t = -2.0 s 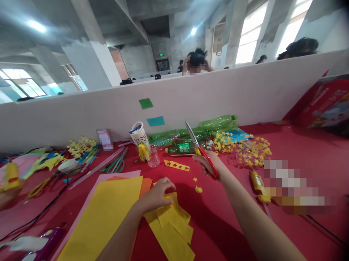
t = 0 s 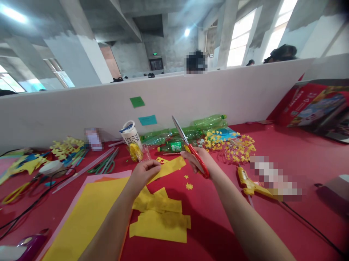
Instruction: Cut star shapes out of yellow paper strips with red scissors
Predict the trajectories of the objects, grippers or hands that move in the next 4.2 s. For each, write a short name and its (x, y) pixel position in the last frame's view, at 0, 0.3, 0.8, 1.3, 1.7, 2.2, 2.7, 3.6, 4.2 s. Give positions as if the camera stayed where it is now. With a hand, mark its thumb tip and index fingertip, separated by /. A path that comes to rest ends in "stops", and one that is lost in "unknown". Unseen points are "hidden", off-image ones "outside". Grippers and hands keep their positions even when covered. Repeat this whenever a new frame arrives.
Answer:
red-handled scissors: (188, 146) (195, 141) (191, 142) (197, 142) (196, 140) (182, 148) (167, 165) (165, 166) (164, 166)
yellow strip with drawn stars: (168, 167) (169, 161) (166, 157) (170, 151) (170, 148) (147, 159) (125, 162) (123, 164) (121, 163)
left hand: (162, 167)/(161, 170) (165, 157)/(164, 160) (161, 155)/(162, 158) (157, 147)/(157, 145) (180, 163)/(180, 168) (165, 154)/(165, 168) (144, 144)/(147, 158) (144, 145)/(146, 161) (143, 145)/(144, 161)
right hand: (179, 155)/(191, 161) (184, 149)/(193, 156) (181, 152)/(188, 157) (184, 151)/(190, 155) (182, 149)/(189, 158) (174, 158)/(180, 167) (160, 176)/(171, 180) (159, 173)/(169, 182) (159, 172)/(170, 184)

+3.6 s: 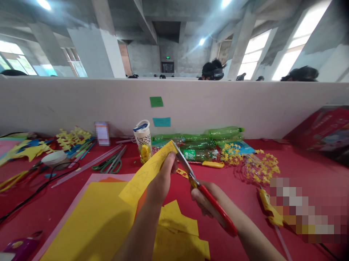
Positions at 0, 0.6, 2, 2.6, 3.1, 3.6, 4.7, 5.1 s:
red-handled scissors: (194, 181) (193, 181) (209, 172) (201, 182) (197, 182) (198, 182) (205, 178) (197, 183)
yellow strip with drawn stars: (148, 172) (147, 171) (165, 157) (168, 178) (176, 179) (174, 180) (152, 178) (143, 178)
left hand: (172, 153)/(173, 171) (172, 152)/(173, 171) (144, 148)/(148, 134) (172, 157)/(173, 161) stops
right hand: (191, 189)/(197, 201) (191, 189)/(198, 203) (208, 182)/(219, 193) (200, 197)/(213, 203) (198, 193)/(206, 208) (199, 193)/(210, 208) (205, 185)/(211, 203) (192, 195)/(207, 207)

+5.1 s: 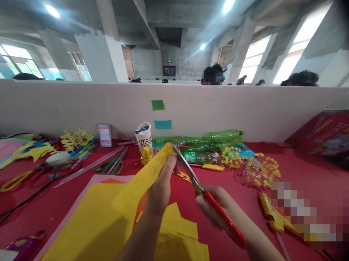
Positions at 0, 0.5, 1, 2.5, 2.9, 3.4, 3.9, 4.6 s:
yellow strip with drawn stars: (145, 178) (138, 153) (136, 151) (141, 150) (141, 149) (140, 146) (141, 148) (147, 171)
left hand: (173, 156)/(176, 170) (165, 152)/(169, 163) (163, 154)/(166, 167) (167, 157)/(167, 171) (166, 158)/(166, 172) (164, 158)/(163, 172) (165, 158)/(165, 170) (172, 160)/(173, 174)
right hand: (191, 196)/(206, 208) (191, 195)/(204, 208) (194, 200)/(205, 213) (199, 201)/(207, 213) (197, 197)/(206, 214) stops

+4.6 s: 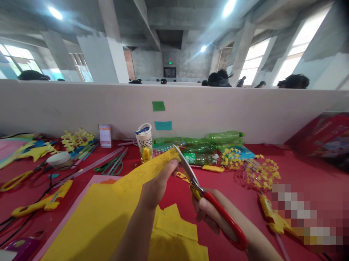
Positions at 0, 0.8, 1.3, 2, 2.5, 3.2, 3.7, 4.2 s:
yellow strip with drawn stars: (147, 172) (144, 165) (144, 138) (148, 135) (161, 129) (165, 132) (166, 133) (167, 134)
left hand: (172, 161)/(173, 175) (172, 160)/(173, 174) (164, 154)/(169, 155) (161, 157)/(164, 163) (163, 156)/(168, 157) (163, 157)/(165, 164) stops
right hand: (198, 198)/(202, 214) (199, 193)/(206, 214) (198, 197)/(206, 214) (192, 202)/(204, 217) (195, 199)/(205, 215) (196, 206)/(208, 217) (193, 202)/(206, 218) (193, 204)/(208, 218)

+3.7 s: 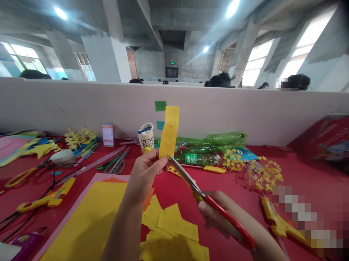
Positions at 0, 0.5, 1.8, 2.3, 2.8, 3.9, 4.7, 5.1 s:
yellow strip with drawn stars: (170, 133) (170, 134) (152, 137) (152, 138) (161, 130) (184, 140) (188, 149) (185, 153)
left hand: (166, 157)/(167, 165) (166, 157)/(166, 166) (173, 158)/(175, 170) (173, 158)/(175, 169) (169, 157)/(174, 165) (165, 155)/(169, 161) (166, 157)/(167, 166) (166, 157)/(165, 167)

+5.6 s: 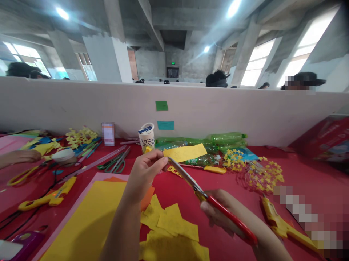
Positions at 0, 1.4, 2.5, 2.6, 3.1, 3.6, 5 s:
yellow strip with drawn stars: (185, 153) (179, 140) (183, 136) (183, 137) (176, 144) (172, 156) (193, 155)
left hand: (166, 157)/(166, 167) (170, 157)/(171, 171) (169, 156)/(171, 167) (169, 156)/(172, 166) (166, 155)/(169, 159) (157, 153)/(157, 159) (172, 158)/(173, 166)
right hand: (196, 202)/(211, 215) (199, 205)/(209, 219) (191, 204)/(206, 218) (191, 204)/(206, 217) (199, 206)/(210, 220) (202, 207)/(212, 223) (197, 197)/(206, 213)

